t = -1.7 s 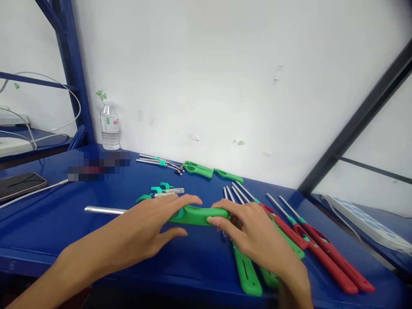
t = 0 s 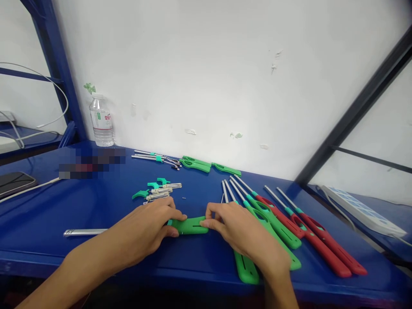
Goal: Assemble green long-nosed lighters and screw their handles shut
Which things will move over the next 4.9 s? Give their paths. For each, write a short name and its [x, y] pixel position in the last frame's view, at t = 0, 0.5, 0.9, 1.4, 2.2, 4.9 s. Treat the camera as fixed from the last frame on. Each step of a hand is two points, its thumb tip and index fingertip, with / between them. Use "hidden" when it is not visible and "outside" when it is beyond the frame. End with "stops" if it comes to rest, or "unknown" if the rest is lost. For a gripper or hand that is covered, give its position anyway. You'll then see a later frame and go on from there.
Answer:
small red-handled screwdriver: [222, 198] [222, 198] [222, 198] [217, 219] [210, 207] [251, 188]
left hand: [171, 228]/[185, 223] [170, 227]/[186, 225] [171, 228]/[186, 213] [166, 200]/[171, 205] [164, 198]/[160, 208] [208, 214]/[213, 212]
right hand: [200, 221]/[209, 228] [198, 223]/[199, 221] [198, 224]/[200, 221] [212, 212]/[212, 217] [220, 218]/[212, 218] [230, 190]/[223, 178]

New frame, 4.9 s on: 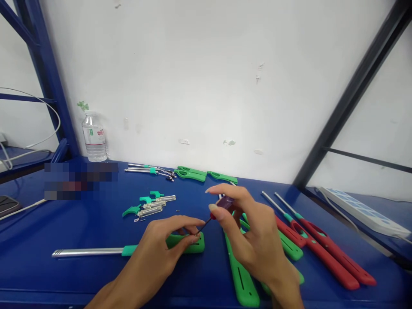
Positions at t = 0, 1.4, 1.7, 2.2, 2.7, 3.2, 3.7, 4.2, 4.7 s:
green long-nosed lighter: [173, 241] [138, 252] [137, 252] [184, 251] stops
small red-handled screwdriver: [218, 211] [210, 215] [208, 216] [206, 217] stops
left hand: [197, 231]/[203, 228] [196, 240]/[202, 247] [195, 240]/[200, 248] [188, 256]/[200, 248] [190, 256]/[201, 248] [191, 255]/[200, 248] [191, 255]/[200, 251] [191, 255]/[200, 251] [192, 256]/[198, 247]
right hand: [213, 207]/[205, 194] [201, 213]/[192, 195] [200, 213]/[191, 193] [200, 213]/[192, 205] [207, 207]/[193, 196] [211, 205]/[192, 194] [206, 208]/[191, 203] [202, 211]/[197, 205] [209, 208]/[192, 194]

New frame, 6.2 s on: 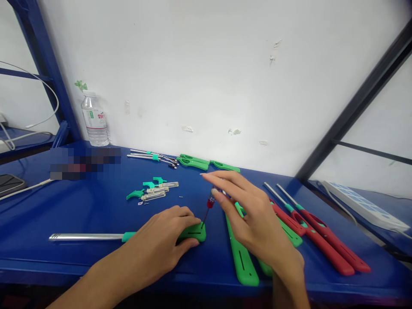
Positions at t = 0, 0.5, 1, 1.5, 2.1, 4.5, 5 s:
green long-nosed lighter: [187, 232] [186, 232] [185, 232] [186, 232] [186, 232] [210, 228] [221, 229]
small red-handled screwdriver: [210, 204] [209, 204] [210, 206] [210, 207] [211, 206] [197, 215] [197, 215]
left hand: [196, 237]/[202, 234] [195, 238]/[200, 236] [194, 239]/[200, 236] [194, 238]/[200, 237] [194, 237]/[201, 232] [196, 256]/[210, 262] [200, 223]/[217, 223]
right hand: [214, 194]/[199, 178] [216, 195]/[196, 176] [213, 195]/[196, 182] [209, 197]/[195, 187] [208, 194]/[199, 189] [207, 193]/[201, 177] [225, 179]/[228, 203]

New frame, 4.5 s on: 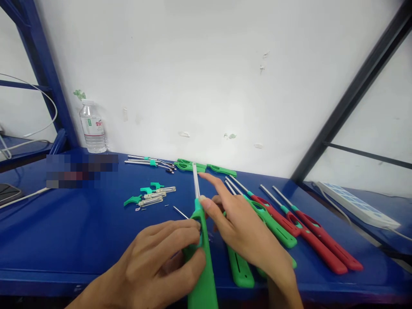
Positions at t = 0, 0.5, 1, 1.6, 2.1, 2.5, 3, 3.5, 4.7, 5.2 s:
green long-nosed lighter: [201, 230] [212, 232] [204, 216] [201, 215] [213, 219] [224, 227] [224, 233] [217, 230] [214, 225] [214, 225]
left hand: [186, 255]/[200, 261] [193, 226]/[209, 225] unknown
right hand: [199, 197]/[195, 182] [217, 183]/[220, 206] [206, 189]/[209, 202] [202, 193]/[203, 188] [217, 190]/[207, 190] [223, 196]/[215, 196] [214, 208]/[212, 203] [211, 212]/[208, 205] [223, 170]/[225, 162] [220, 172]/[220, 166]

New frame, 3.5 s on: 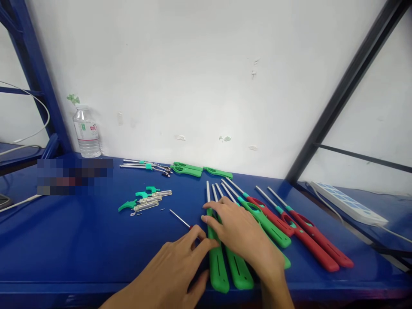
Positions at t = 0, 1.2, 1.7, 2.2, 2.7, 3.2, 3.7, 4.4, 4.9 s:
green handle half with ribbed interior: [218, 173] [218, 173] [213, 170] [209, 171] [203, 173] [152, 254] [154, 252] [155, 247] [155, 247]
smooth green handle half: hidden [214, 169] [214, 168] [210, 169] [205, 170] [201, 188] [197, 209] [195, 214] [195, 214]
left hand: [199, 272]/[219, 253] [194, 262]/[214, 252] [195, 269]/[215, 251] [216, 272]/[230, 260] [249, 273]/[245, 242] [116, 240]/[138, 221] [90, 263]/[120, 243] [88, 260]/[117, 246] [75, 267]/[112, 245]
right hand: [206, 215]/[204, 209] [218, 173]/[220, 165] [216, 175]/[216, 169] unknown

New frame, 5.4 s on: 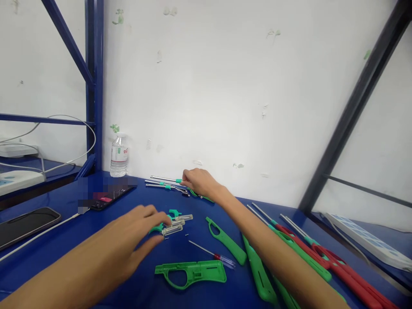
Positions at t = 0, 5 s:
metal nozzle tube with teal collar: [178, 181] [166, 267]
right hand: [181, 188]/[183, 180] [202, 269]/[204, 281]

